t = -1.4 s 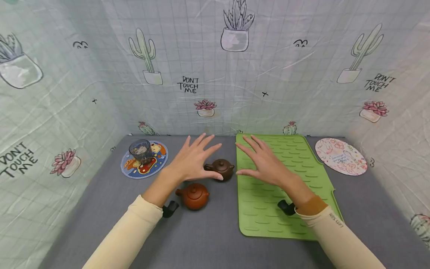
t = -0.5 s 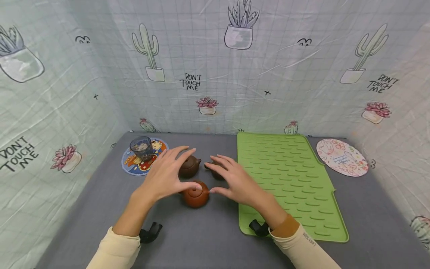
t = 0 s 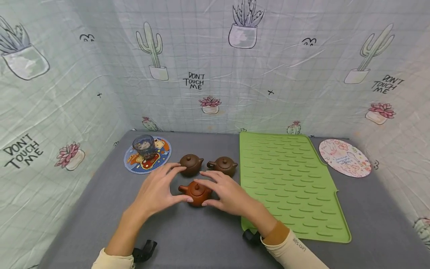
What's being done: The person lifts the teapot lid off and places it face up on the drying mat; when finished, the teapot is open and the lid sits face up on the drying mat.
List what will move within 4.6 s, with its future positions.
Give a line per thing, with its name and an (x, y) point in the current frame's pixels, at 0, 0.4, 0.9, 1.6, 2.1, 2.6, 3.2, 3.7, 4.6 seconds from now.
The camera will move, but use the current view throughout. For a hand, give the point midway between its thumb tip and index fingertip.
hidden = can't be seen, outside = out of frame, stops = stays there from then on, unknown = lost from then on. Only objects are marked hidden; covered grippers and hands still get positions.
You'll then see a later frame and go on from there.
orange clay teapot lid: (198, 188) (198, 188) (198, 189) (199, 188) (199, 186) (202, 176) (208, 173) (215, 169) (231, 164)
left hand: (187, 184) (188, 191) (189, 195) (189, 194) (189, 194) (192, 196) stops
right hand: (197, 193) (195, 198) (196, 197) (197, 197) (196, 195) (201, 182) (208, 176) (215, 170) (233, 166)

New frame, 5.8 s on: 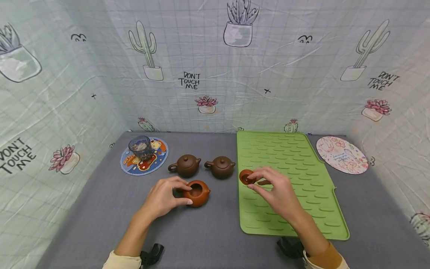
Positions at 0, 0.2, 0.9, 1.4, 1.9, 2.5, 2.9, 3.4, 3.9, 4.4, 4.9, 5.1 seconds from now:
orange clay teapot lid: (247, 177) (248, 182) (252, 196) (253, 194) (253, 194) (252, 194) (252, 194) (253, 194) stops
left hand: (191, 197) (191, 197) (191, 197) (191, 197) (191, 197) (191, 197) (191, 197) (206, 178) (215, 167) stops
right hand: (248, 184) (249, 189) (253, 201) (252, 198) (253, 198) (253, 198) (253, 197) (255, 192) (241, 175) (222, 170) stops

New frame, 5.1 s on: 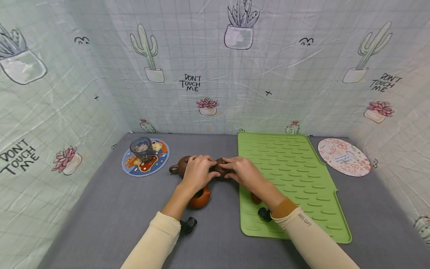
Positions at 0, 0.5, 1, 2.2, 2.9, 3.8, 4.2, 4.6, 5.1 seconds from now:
small dark brown teapot lid: (223, 163) (223, 163) (223, 163) (229, 155) (236, 150) (246, 155) (248, 164) (248, 172) (248, 173)
right hand: (221, 171) (221, 171) (221, 170) (228, 159) (236, 151) (247, 158) (248, 167) (249, 174) (248, 175)

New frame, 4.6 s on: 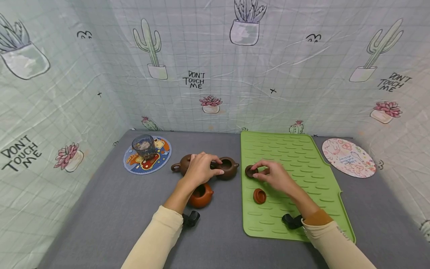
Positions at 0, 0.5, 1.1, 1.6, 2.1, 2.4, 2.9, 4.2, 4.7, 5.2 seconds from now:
left hand: (222, 169) (222, 168) (222, 168) (223, 168) (222, 169) (222, 166) (207, 150) (184, 162) stops
right hand: (252, 174) (251, 174) (251, 172) (251, 173) (250, 173) (253, 170) (237, 151) (192, 166) (188, 166) (188, 167)

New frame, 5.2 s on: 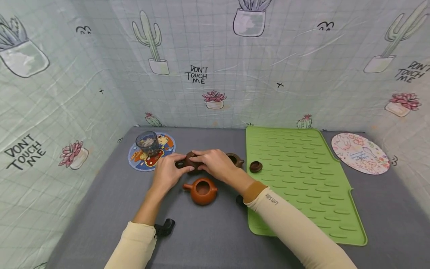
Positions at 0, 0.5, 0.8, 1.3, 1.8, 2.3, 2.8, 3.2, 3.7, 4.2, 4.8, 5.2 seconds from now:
wide dark brown teapot lid: (193, 156) (194, 157) (194, 157) (193, 157) (192, 155) (193, 151) (195, 145) (207, 138) (221, 131) (236, 125) (249, 127) (254, 132)
right hand: (192, 164) (192, 164) (192, 164) (191, 164) (192, 159) (193, 154) (196, 147) (207, 139) (224, 129) (239, 128) (250, 130) (255, 136)

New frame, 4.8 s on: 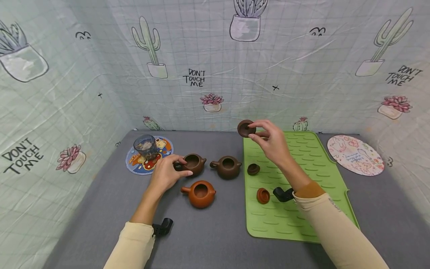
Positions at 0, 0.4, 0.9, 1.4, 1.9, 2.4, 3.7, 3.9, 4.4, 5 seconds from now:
wide dark brown teapot lid: (246, 129) (251, 134) (254, 142) (254, 147) (253, 153) stops
right hand: (247, 132) (252, 138) (255, 145) (255, 149) (256, 154) (254, 153) (254, 154) (254, 154) (256, 152) (258, 150)

